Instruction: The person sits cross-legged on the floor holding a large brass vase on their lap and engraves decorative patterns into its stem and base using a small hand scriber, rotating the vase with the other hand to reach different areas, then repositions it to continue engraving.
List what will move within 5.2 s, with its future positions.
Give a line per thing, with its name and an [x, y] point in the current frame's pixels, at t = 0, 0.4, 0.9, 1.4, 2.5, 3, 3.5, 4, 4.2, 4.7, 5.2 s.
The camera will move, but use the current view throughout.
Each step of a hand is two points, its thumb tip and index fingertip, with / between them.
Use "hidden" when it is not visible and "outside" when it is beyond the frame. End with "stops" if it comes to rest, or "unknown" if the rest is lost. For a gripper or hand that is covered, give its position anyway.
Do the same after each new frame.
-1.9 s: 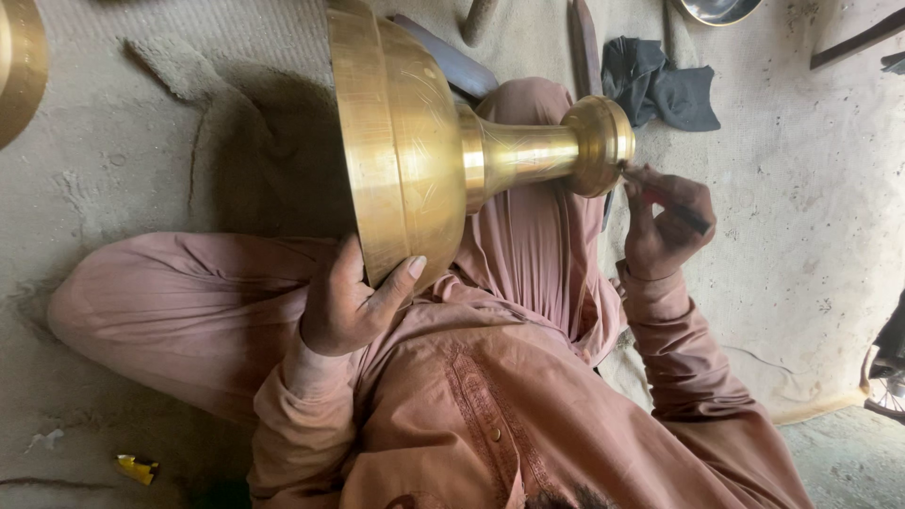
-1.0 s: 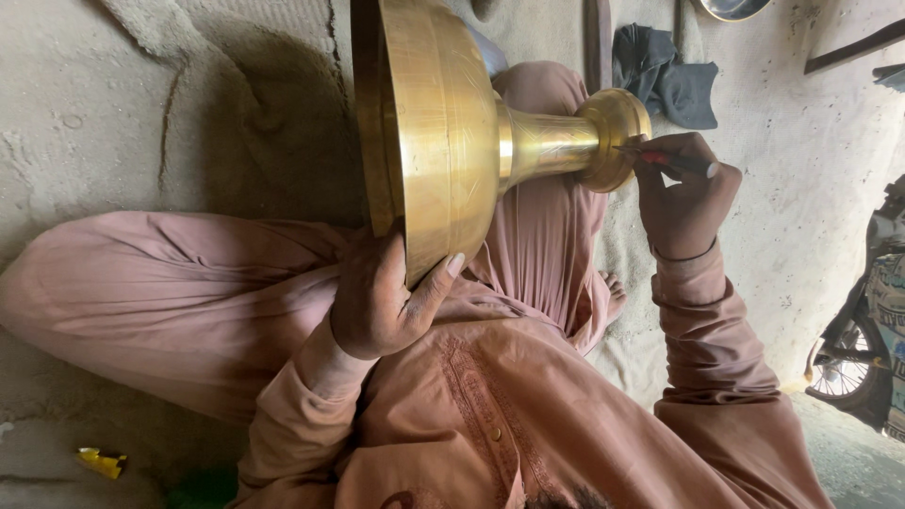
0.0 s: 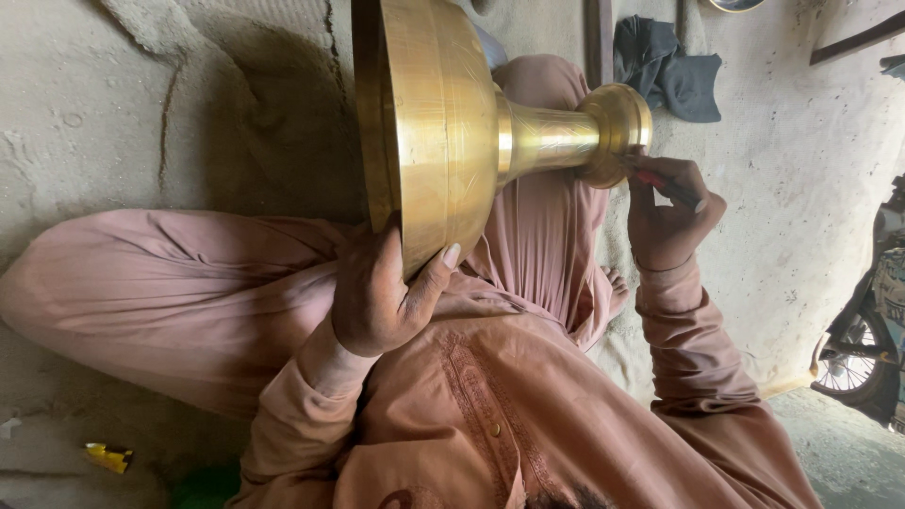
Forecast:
red and black hand scriber: [662, 184] [640, 210] [699, 148] [678, 122] [675, 143] [667, 168] [651, 199] [687, 170] [687, 106] [694, 121] [679, 126]
left hand: [453, 248]/[439, 216] [455, 249]/[445, 223] [443, 277]/[440, 263] [459, 282]/[454, 266] [464, 273]/[460, 259] [466, 271]/[455, 267] [469, 272]/[461, 266] [461, 288]/[453, 276] [456, 278]/[457, 261] [460, 281]/[444, 273] [458, 275]/[453, 270]
right hand: [630, 162]/[642, 162] [616, 180]/[629, 183] [660, 134]/[680, 136] [642, 117]/[654, 111] [634, 132]/[650, 129] [631, 151]/[647, 152] [623, 170]/[636, 171] [657, 141]/[667, 141] [652, 91]/[670, 94] [647, 119]/[662, 111] [639, 132]/[651, 122]

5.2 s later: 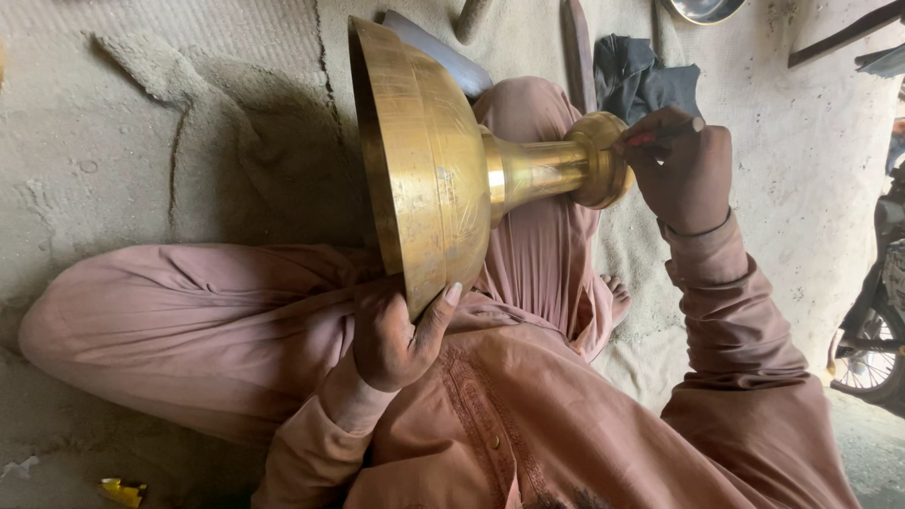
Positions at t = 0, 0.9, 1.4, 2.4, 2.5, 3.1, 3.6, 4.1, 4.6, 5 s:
red and black hand scriber: [656, 136] [658, 173] [661, 182] [656, 191] [655, 195] [649, 222] [627, 242] [674, 152] [671, 145] [663, 142]
right hand: [619, 143]/[629, 134] [622, 167]/[633, 162] [624, 174]/[636, 171] [627, 177]/[636, 175] [624, 180]/[635, 179] [617, 198]/[630, 200] [608, 212]/[617, 217] [640, 138]/[653, 140] [633, 139]/[646, 134] [621, 142]/[634, 133]

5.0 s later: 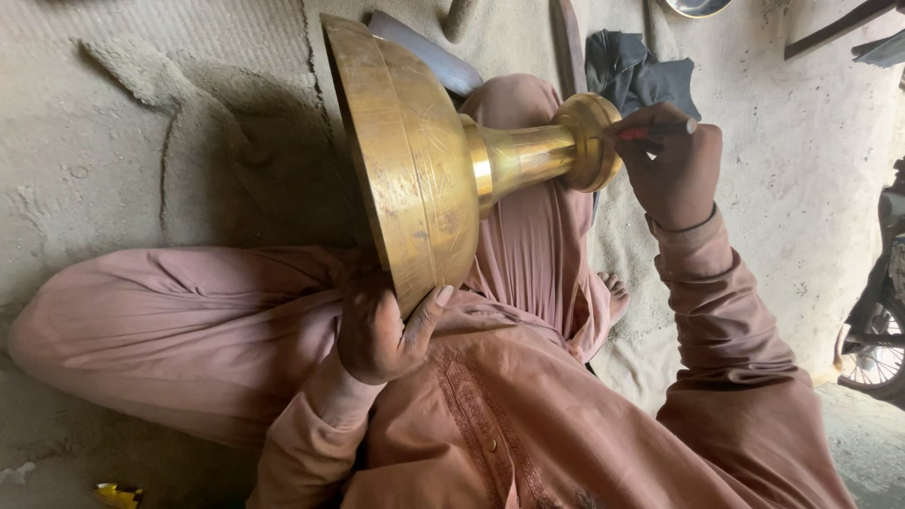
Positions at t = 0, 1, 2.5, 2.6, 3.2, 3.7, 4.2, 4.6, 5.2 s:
red and black hand scriber: [649, 131] [640, 190] [646, 132] [645, 129] [646, 146] [646, 178] [641, 203] [623, 224] [656, 166]
left hand: [445, 293]/[430, 282] [444, 287]/[433, 278] [438, 277]/[425, 262] [437, 275]/[425, 264] [427, 267]/[425, 242] [431, 266]/[425, 245] [433, 263]/[428, 246] [436, 265]/[429, 251] [420, 307]/[406, 325]
right hand: [608, 133]/[620, 123] [605, 171]/[616, 168] [608, 132]/[622, 126] [604, 133]/[618, 126] [607, 150]/[619, 142] [610, 169]/[636, 162] [607, 183]/[618, 183] [597, 197]/[608, 196] [617, 153]/[633, 148]

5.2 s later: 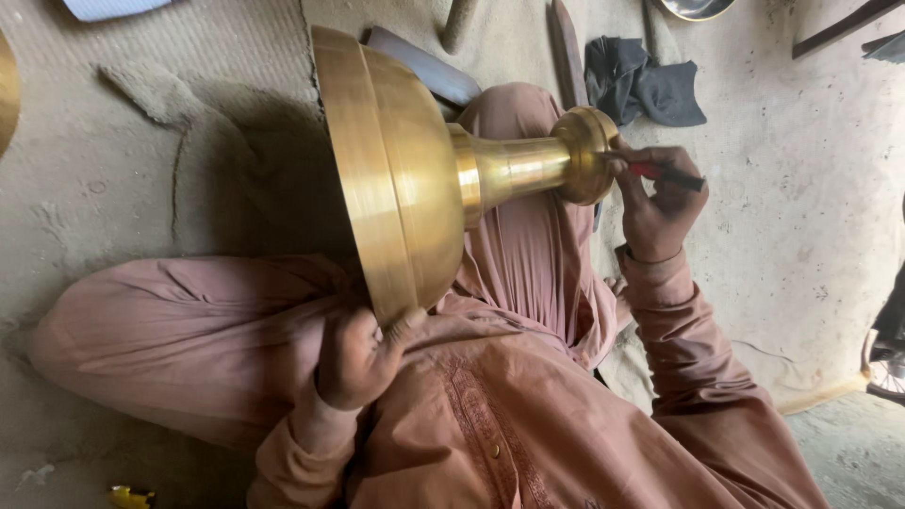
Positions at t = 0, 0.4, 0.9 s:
red and black hand scriber: [653, 171] [643, 153] [634, 162]
left hand: [418, 315]/[405, 334] [418, 265]/[415, 265] [412, 263]/[413, 268]

